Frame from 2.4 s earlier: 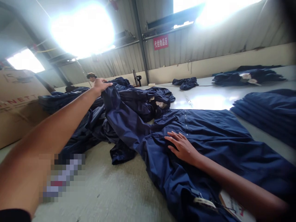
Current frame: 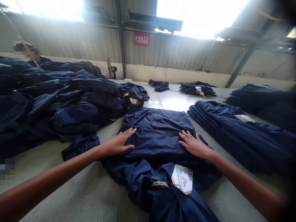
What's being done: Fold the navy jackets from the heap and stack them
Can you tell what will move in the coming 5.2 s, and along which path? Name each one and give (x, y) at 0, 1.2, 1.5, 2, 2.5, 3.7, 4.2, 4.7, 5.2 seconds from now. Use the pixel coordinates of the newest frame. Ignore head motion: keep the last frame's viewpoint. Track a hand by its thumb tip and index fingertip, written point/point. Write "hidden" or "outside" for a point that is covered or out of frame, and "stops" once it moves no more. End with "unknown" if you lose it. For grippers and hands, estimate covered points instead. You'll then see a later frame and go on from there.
navy hooded jacket: (158, 151) (156, 150) (156, 150) (155, 149) (156, 150) (154, 153) (158, 157) (155, 156) (155, 157)
right hand: (178, 139)/(177, 131) (184, 143)/(180, 135) (184, 145)/(181, 136) (186, 144)/(181, 136) (186, 143)/(181, 136) (183, 133)/(182, 126) (180, 134)/(185, 136) (173, 127)/(177, 124) (178, 133)/(181, 129)

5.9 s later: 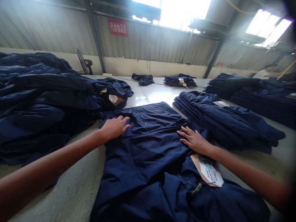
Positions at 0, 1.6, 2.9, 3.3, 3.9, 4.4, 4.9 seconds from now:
navy hooded jacket: (153, 154) (149, 150) hidden hidden (146, 133) (146, 138) (145, 145)
left hand: (130, 126)/(129, 120) (128, 167)/(133, 173) unknown
right hand: (180, 139)/(176, 131) (192, 198)/(184, 191) unknown

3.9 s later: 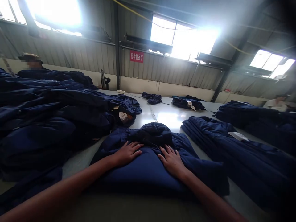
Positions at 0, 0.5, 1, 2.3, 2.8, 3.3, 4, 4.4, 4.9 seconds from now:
navy hooded jacket: (153, 160) (152, 166) (150, 178) (147, 207) (148, 182) (146, 154) (147, 166) (146, 215) outside
left hand: (142, 153)/(145, 145) (142, 155)/(144, 148) (142, 161)/(142, 159) outside (133, 132)/(144, 127) (138, 140)/(136, 132) (138, 146)/(135, 139) (137, 180)/(136, 166) (126, 194)/(131, 178)
right hand: (159, 154)/(160, 146) (159, 156)/(160, 148) (161, 163)/(157, 158) outside (174, 136)/(165, 131) (156, 139)/(162, 131) (157, 145)/(163, 140) (163, 177)/(166, 162) (169, 193)/(163, 171)

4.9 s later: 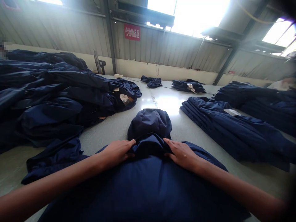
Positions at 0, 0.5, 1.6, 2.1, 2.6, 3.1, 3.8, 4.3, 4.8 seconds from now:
navy hooded jacket: (150, 173) (150, 134) (147, 148) (151, 150) (151, 149) (151, 154) (150, 151) (148, 145) (151, 128)
right hand: (167, 153)/(162, 139) (176, 110)/(167, 104) (160, 128)/(160, 126) (157, 115)/(157, 113) (157, 108)/(156, 108) (158, 119)/(157, 118) (151, 118)/(152, 114) (155, 120)/(154, 115) (170, 124)/(169, 118)

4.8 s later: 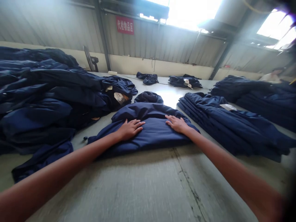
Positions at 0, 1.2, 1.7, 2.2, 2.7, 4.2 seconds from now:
navy hooded jacket: (148, 126) (149, 117) (148, 116) (149, 118) stops
right hand: (167, 121)/(166, 115) (170, 132)/(168, 135) (169, 131)/(165, 125) (171, 131)/(166, 129) (173, 130)/(170, 132) (178, 126)/(174, 125)

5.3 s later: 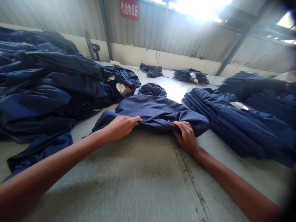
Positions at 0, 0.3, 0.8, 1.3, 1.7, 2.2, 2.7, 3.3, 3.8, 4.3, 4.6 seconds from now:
navy hooded jacket: (153, 113) (152, 114) (151, 114) (152, 115) (153, 115) (153, 121) (156, 118) (155, 118) (156, 151) (152, 145) (153, 139)
left hand: (137, 123)/(141, 122) (135, 120)/(138, 118) (139, 123)/(143, 122) (142, 128)/(146, 127) (142, 122)/(147, 120) (143, 147)/(154, 131) (139, 115)/(145, 114) (140, 113)/(139, 112) (116, 137)/(127, 130) (110, 189)/(117, 167) (112, 163)/(116, 152)
right hand: (174, 130)/(172, 125) (167, 135)/(166, 135) (173, 131)/(170, 131) (173, 131)/(171, 128) (172, 132)/(168, 131) (175, 128)/(170, 128) (177, 136)/(177, 128) (195, 112)/(191, 112) (220, 158)/(210, 146) (204, 174)/(201, 169) (201, 159)/(195, 154)

